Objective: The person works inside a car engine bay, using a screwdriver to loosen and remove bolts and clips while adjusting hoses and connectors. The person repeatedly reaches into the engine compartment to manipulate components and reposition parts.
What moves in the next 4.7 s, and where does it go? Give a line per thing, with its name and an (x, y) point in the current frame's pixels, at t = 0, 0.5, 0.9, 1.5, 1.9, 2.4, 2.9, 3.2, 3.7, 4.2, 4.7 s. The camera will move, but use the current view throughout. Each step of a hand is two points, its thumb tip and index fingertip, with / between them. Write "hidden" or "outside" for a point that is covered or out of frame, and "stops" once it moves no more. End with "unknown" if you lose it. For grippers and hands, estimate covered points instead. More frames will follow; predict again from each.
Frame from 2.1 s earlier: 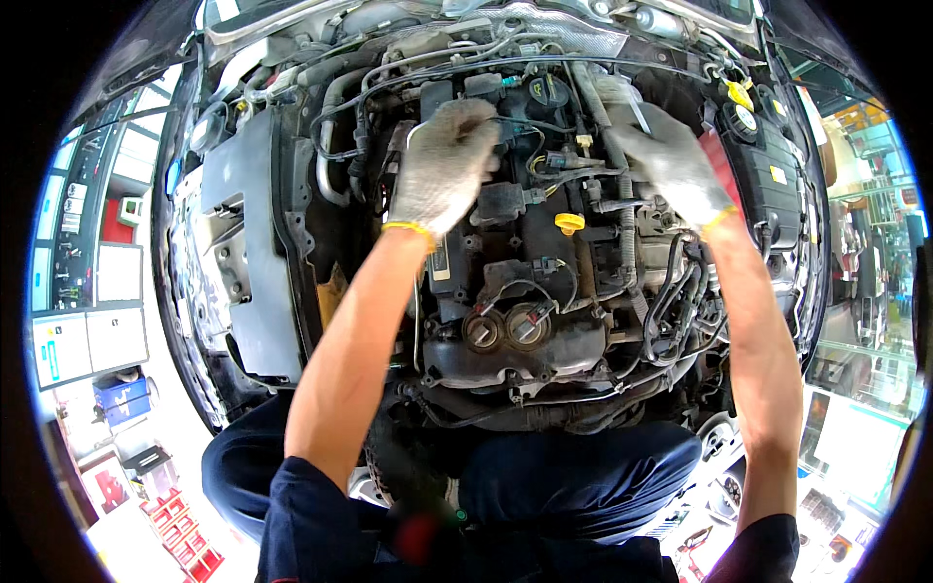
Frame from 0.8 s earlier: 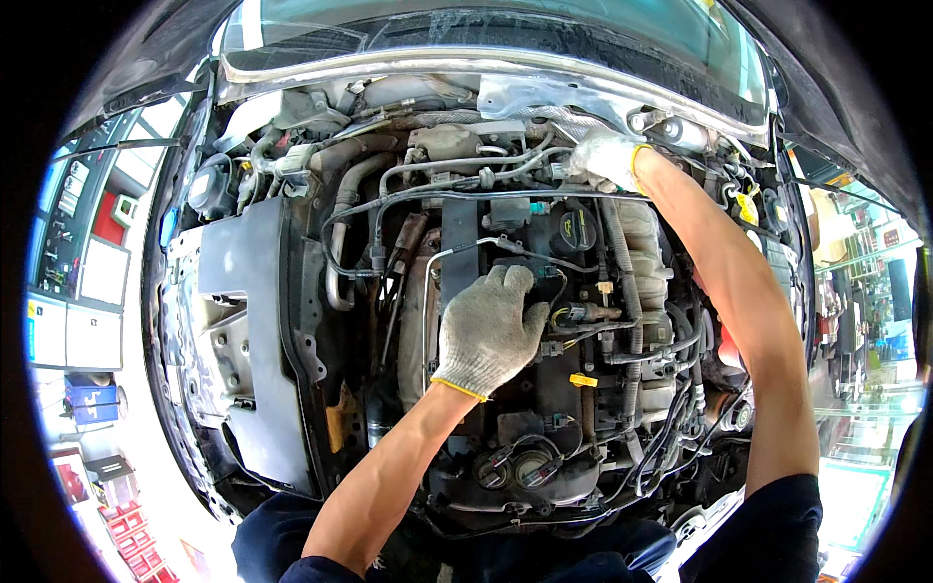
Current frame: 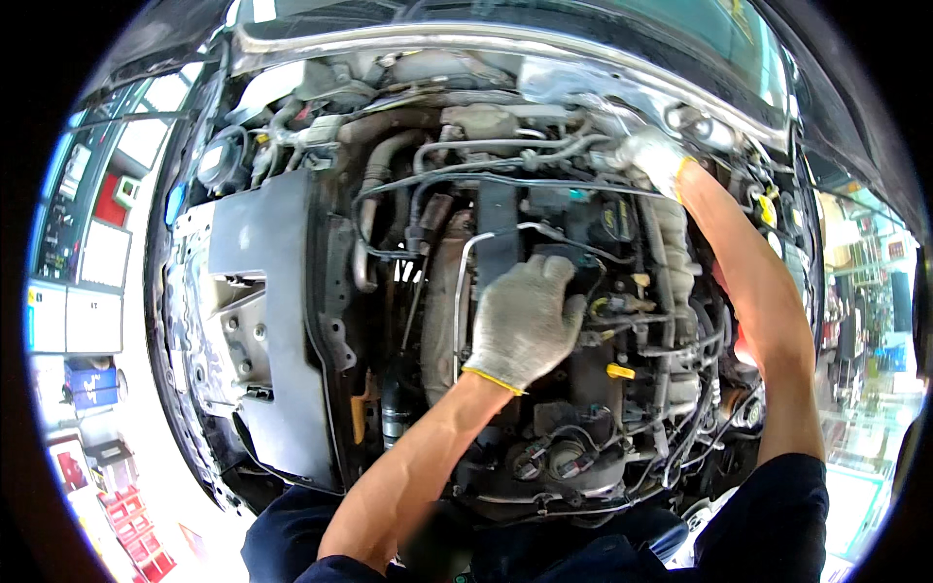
teal-handled screwdriver: (625, 130) (751, 272) (737, 386) hidden hidden hidden hidden hidden hidden hidden (576, 516)
left hand: (581, 297)/(568, 274) (551, 248)/(556, 242) (482, 260)/(477, 236) (292, 512)/(286, 460) (298, 490)/(298, 435) (319, 422)/(321, 344) (493, 219)/(495, 197) (454, 335)/(449, 311) (410, 486)/(408, 454) (457, 508)/(452, 480) (547, 557)/(549, 481)
right hand: (617, 158)/(620, 153) (725, 275)/(715, 246) (724, 428)/(734, 395) (681, 534)/(684, 528) unknown

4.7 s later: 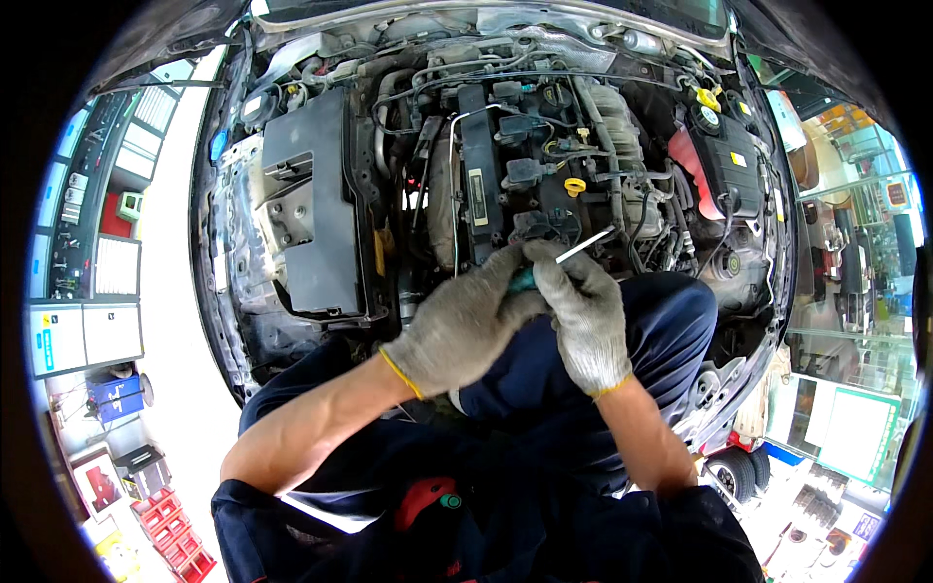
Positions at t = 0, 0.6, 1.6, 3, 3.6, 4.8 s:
teal-handled screwdriver: (545, 267) (502, 172) (517, 176) (498, 162) (498, 160) (604, 109)
left hand: (533, 320)/(518, 245) (500, 175)/(486, 174) (509, 182)/(499, 186) (498, 167)/(484, 180) (495, 170)/(480, 177) (551, 156)/(540, 138)
right hand: (543, 267)/(533, 262) (560, 167)/(559, 159) (577, 169)/(573, 166) (571, 168)/(565, 130) (570, 168)/(568, 138) (608, 121)/(596, 129)

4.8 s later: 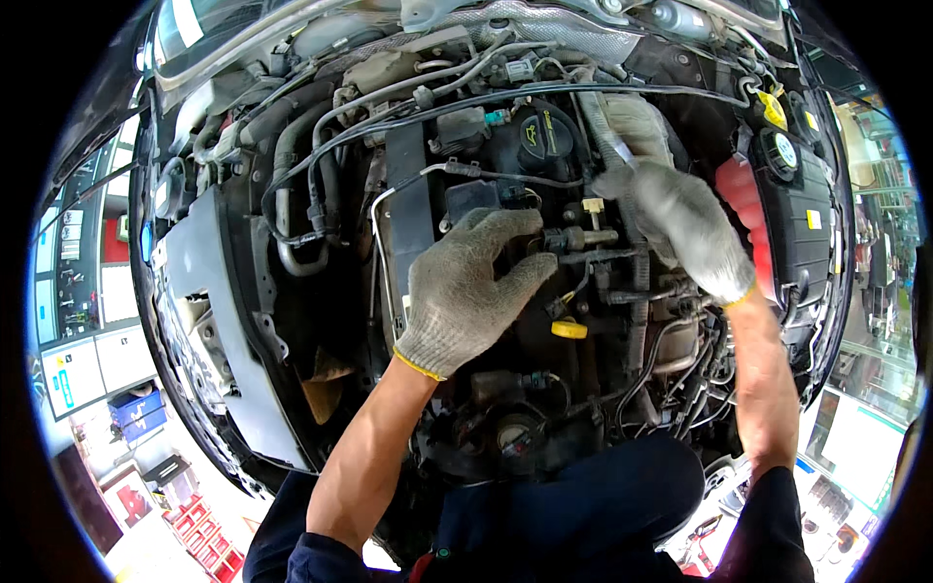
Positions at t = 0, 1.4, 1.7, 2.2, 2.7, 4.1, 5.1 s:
teal-handled screwdriver: (628, 159) (594, 197) (618, 183) (614, 221) (590, 217) (616, 269) (600, 243)
left hand: (534, 259)/(516, 222) (536, 239)/(542, 206) (528, 217)/(529, 197) (531, 237)/(532, 207) (548, 240)/(535, 228) (535, 236)/(526, 219) (534, 219)/(530, 214)
right hand: (635, 190)/(612, 193) (601, 221)/(609, 203) (600, 194)/(615, 173) (628, 227)/(626, 214) (611, 209)/(609, 205) (621, 275)/(611, 249) outside

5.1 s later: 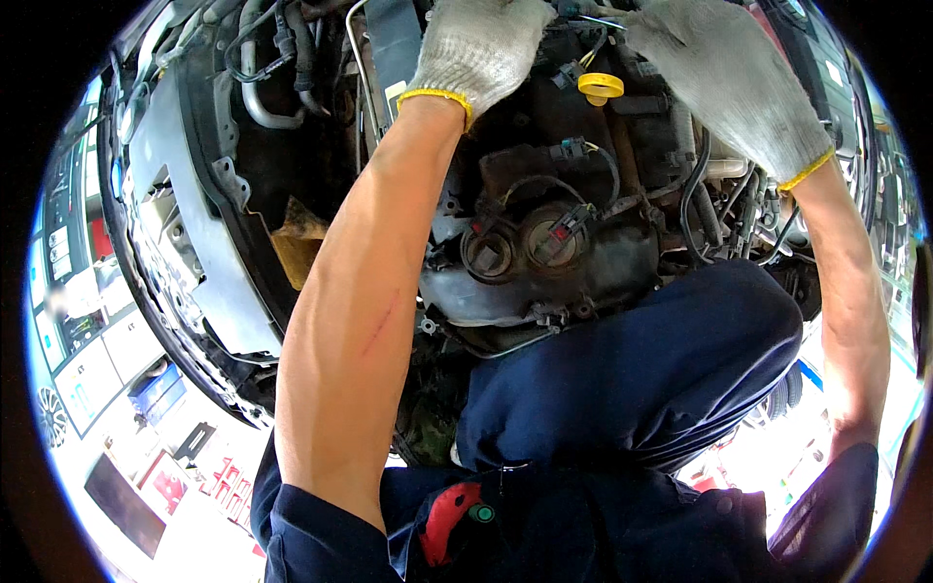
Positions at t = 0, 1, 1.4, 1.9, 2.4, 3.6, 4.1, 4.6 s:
teal-handled screwdriver: (622, 25) (605, 30) (607, 42) (609, 46) (634, 29) (823, 301) (744, 330) hidden
left hand: (541, 10)/(535, 15) (545, 5)/(538, 8) (549, 10)/(543, 10) (551, 12)/(545, 11) (549, 25)/(536, 18) (533, 15)/(516, 22) (504, 15)/(488, 17) (486, 10)/outside
right hand: (627, 523)/(610, 487) (620, 33)/(613, 22) (611, 46)/(608, 31) (611, 39)/(612, 22) (649, 44)/(653, 32) (809, 311)/(811, 299) (737, 338)/(742, 332) (733, 333)/(738, 329)

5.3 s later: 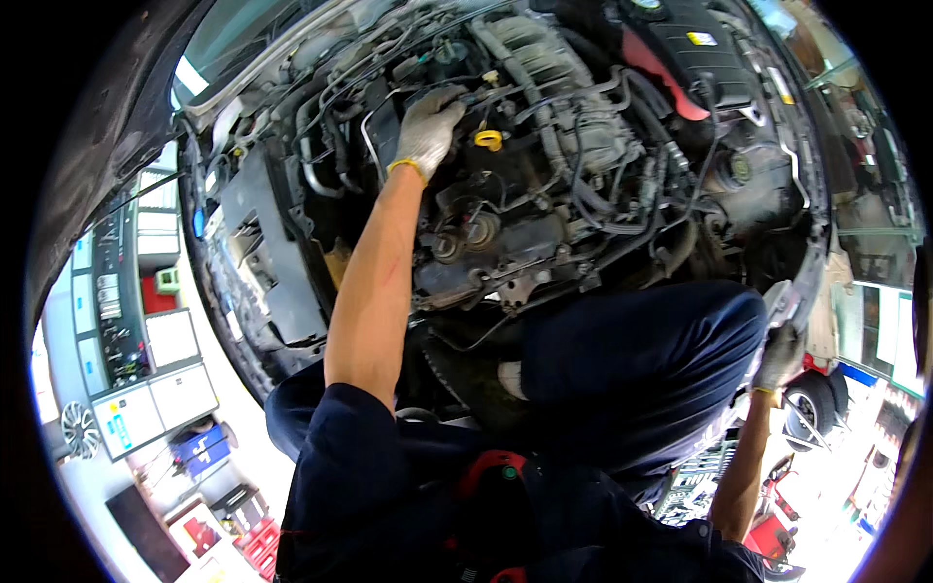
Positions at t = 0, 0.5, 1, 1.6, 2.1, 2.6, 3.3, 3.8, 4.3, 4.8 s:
right hand: (787, 318)/(781, 317) (520, 110)/(519, 97) (513, 111)/(506, 96) (519, 117)/(514, 107) (516, 121)/(503, 101) (522, 134)/(517, 111) (522, 116)/(507, 104) (525, 101)/(505, 94) (519, 103)/(504, 90) (519, 103)/(507, 86)

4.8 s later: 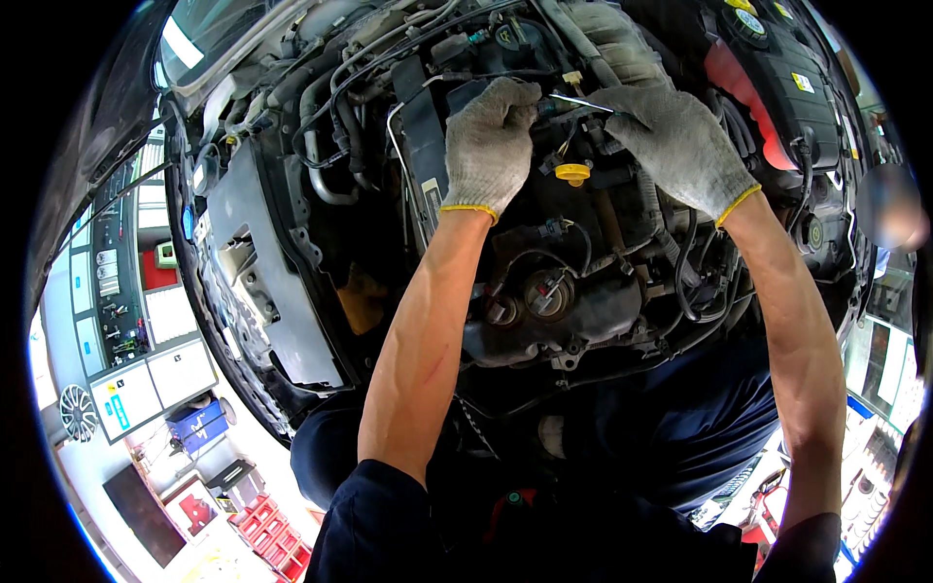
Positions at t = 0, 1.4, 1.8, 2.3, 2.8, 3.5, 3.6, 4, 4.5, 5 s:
teal-handled screwdriver: (606, 109) (599, 137) (584, 133) (590, 141) (586, 145) (587, 150) (580, 151) (587, 155) (575, 149) (602, 127)
left hand: (522, 105)/(535, 96) (530, 95)/(532, 72) (530, 96)/(531, 74) (529, 97)/(532, 78) (532, 94)/(534, 84) (534, 82)/(527, 97) (536, 82)/(526, 97) (527, 88)/(520, 100) (502, 124)/(509, 105) (499, 109)/(488, 103)
right hand: (616, 120)/(600, 93) (587, 154)/(588, 146) (579, 129)/(596, 152) (592, 130)/(596, 155) (591, 164)/(582, 163) (581, 165)/(577, 161) (583, 164)/(578, 165) (581, 170)/(575, 170) (580, 161)/(581, 162) (603, 133)/(601, 134)

